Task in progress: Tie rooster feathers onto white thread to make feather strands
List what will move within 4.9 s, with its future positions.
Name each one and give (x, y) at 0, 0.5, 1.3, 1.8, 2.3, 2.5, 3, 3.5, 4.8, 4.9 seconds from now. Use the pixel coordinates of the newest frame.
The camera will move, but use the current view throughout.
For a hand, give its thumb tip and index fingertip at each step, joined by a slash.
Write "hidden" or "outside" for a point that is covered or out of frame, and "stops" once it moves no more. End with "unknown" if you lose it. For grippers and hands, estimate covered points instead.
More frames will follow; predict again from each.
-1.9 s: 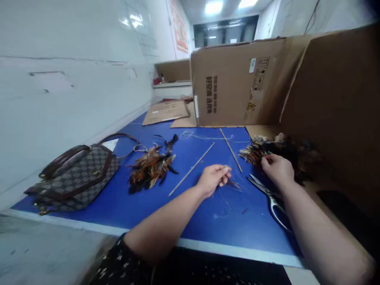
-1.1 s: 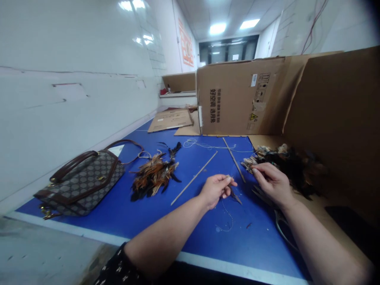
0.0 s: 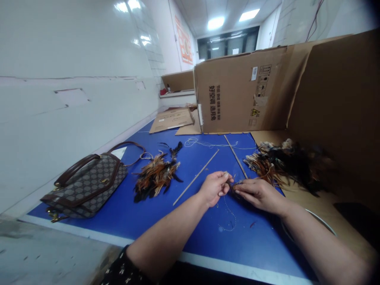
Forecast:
small bunch of brown rooster feathers: (232, 187) (234, 187) (235, 187) (234, 184) (236, 186) (238, 188) (240, 190) (232, 185) stops
left hand: (231, 174)/(230, 178) (231, 173)/(231, 179) (238, 178)/(236, 183) (235, 176)/(234, 180) (236, 177)/(238, 182) (239, 180)/(241, 187) (242, 182)/(241, 191) (233, 175)/(233, 180) (237, 179)/(236, 184) (237, 180)/(234, 184)
right hand: (239, 194)/(233, 195) (240, 196)/(235, 197) (240, 186)/(239, 186) (241, 183)/(237, 184) (241, 180)/(237, 180) (241, 180)/(237, 179) (243, 182)/(236, 179) (236, 187)/(235, 174) (238, 190)/(230, 187) (237, 190)/(231, 189)

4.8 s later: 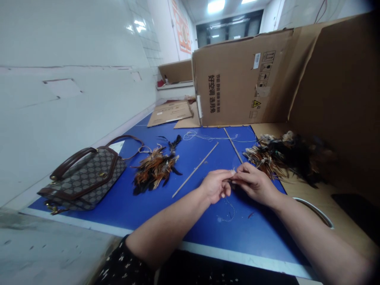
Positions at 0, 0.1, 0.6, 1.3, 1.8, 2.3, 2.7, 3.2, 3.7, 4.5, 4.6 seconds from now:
small bunch of brown rooster feathers: (233, 178) (232, 178) (227, 179) (238, 192) (237, 193) (238, 182) (237, 182) (233, 176) (233, 177) (223, 165) (222, 165)
left hand: (236, 171)/(235, 176) (236, 172)/(233, 176) (226, 162)/(226, 167) (241, 176)/(239, 185) (241, 179)/(238, 186) (239, 174)/(237, 180) (238, 172)/(236, 178) (234, 168)/(236, 169) (235, 169)/(234, 170) (219, 156)/(217, 160) (218, 156)/(217, 159)
right hand: (237, 182)/(229, 179) (236, 182)/(230, 181) (241, 183)/(239, 184) (240, 178)/(233, 171) (239, 180)/(231, 178) (242, 172)/(238, 164) (239, 174)/(232, 166) (237, 179)/(235, 176) (238, 176)/(236, 179) (251, 188)/(239, 188) (247, 187)/(243, 190)

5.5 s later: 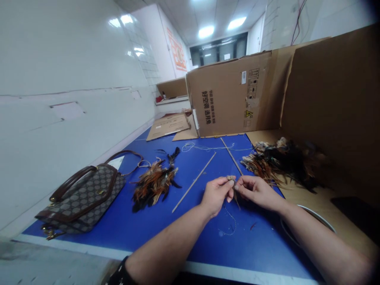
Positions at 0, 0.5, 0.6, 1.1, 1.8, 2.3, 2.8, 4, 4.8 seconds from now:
small bunch of brown rooster feathers: (233, 188) (214, 169) (213, 169) (236, 192) (231, 195) (223, 180) (226, 182) (231, 189) (233, 199)
single brown rooster feather: hidden hidden hidden hidden hidden (251, 197) (244, 188) hidden hidden
left hand: (234, 181)/(236, 183) (209, 163)/(210, 164) (207, 162)/(208, 162) (237, 184)/(236, 192) (235, 185)/(235, 191) (221, 173)/(221, 176) (225, 176)/(227, 177) (233, 180)/(234, 182) (239, 186)/(239, 192)
right hand: (235, 188)/(239, 193) (241, 178)/(242, 183) (246, 172)/(244, 174) (239, 184)/(232, 179) (239, 185)/(231, 181) (262, 187)/(252, 185) (256, 184)/(256, 186) (239, 181)/(238, 184) (240, 184)/(235, 180)

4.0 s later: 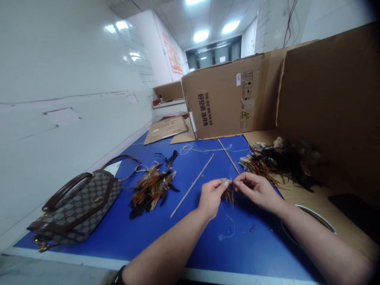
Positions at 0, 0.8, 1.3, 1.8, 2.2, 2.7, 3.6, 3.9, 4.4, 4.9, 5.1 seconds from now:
small bunch of brown rooster feathers: (229, 191) (231, 201) (230, 205) (226, 202) (226, 200) (226, 202) (213, 180) (220, 199) (218, 198) (220, 204) (219, 204)
short white thread: (232, 226) (232, 226) (232, 226) (232, 226) (232, 226) (232, 226) (220, 206) (228, 205) (230, 188) (230, 193) (231, 192)
left hand: (230, 182)/(232, 184) (236, 188)/(237, 194) (236, 191)/(235, 196) (237, 190)/(236, 196) (234, 186)/(233, 191) (234, 187)/(233, 192) (218, 173)/(220, 177) (230, 185)/(229, 192) (229, 186)/(226, 190) (233, 191)/(230, 199) (234, 193)/(231, 198)
right hand: (237, 183)/(235, 185) (238, 186)/(233, 182) (238, 190)/(229, 185) (238, 186)/(234, 185) (236, 187)/(226, 183) (237, 189)/(226, 182) (229, 207)/(228, 209) (230, 188)/(233, 191) (235, 184)/(233, 182) (233, 189)/(231, 192) (233, 187)/(232, 192)

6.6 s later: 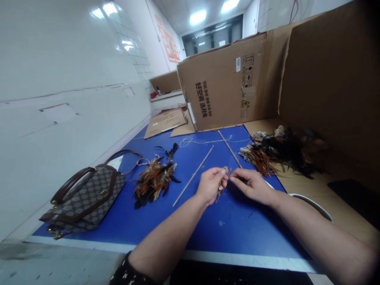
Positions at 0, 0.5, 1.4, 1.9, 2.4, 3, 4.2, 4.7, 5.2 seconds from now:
small bunch of brown rooster feathers: (221, 184) (236, 187) (226, 175) (235, 180) (227, 179) (223, 172) (233, 181) (226, 174) (227, 176)
left hand: (227, 170)/(227, 177) (236, 189)/(241, 195) (227, 170)/(227, 175) (232, 181)/(236, 187) (228, 173)/(228, 177) (223, 167)/(226, 169) (236, 178)/(233, 178) (228, 169)/(224, 172) (229, 171)/(226, 174)
right hand: (231, 179)/(232, 184) (234, 178)/(238, 185) (230, 182)/(235, 190) (234, 176)/(238, 183) (228, 185)/(236, 193) (230, 178)/(228, 172) (235, 176)/(238, 181) (232, 180)/(234, 186) (235, 179)/(234, 178)

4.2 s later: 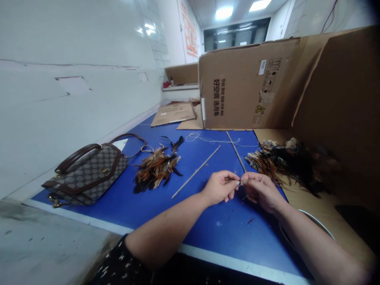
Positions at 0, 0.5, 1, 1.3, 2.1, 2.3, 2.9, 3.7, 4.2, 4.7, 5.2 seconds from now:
small bunch of brown rooster feathers: (239, 184) (233, 177) (233, 179) (232, 179) (235, 174) (236, 175) (239, 183) (233, 175) (234, 193) (232, 193) (231, 191)
short white thread: (240, 182) (235, 179) (237, 178) (237, 177) (237, 173) (237, 175) (241, 182) (234, 176) (236, 177) stops
left hand: (242, 182)/(238, 181) (236, 172)/(230, 174) (237, 175)/(231, 176) (237, 180)/(234, 179) (233, 170)/(230, 171) (234, 172)/(231, 171) (241, 181)/(235, 176) (232, 169)/(229, 171) (240, 179)/(236, 180) (237, 180)/(235, 181) (238, 180)/(232, 180)
right hand: (243, 180)/(244, 185) (238, 184)/(239, 190) (242, 183)/(240, 182) (239, 183)/(234, 177) (242, 174)/(240, 177) (239, 178)/(239, 183) (238, 177)/(235, 176) (237, 184)/(232, 182) (239, 178)/(239, 186) (238, 182)/(237, 190) (241, 185)/(239, 191)

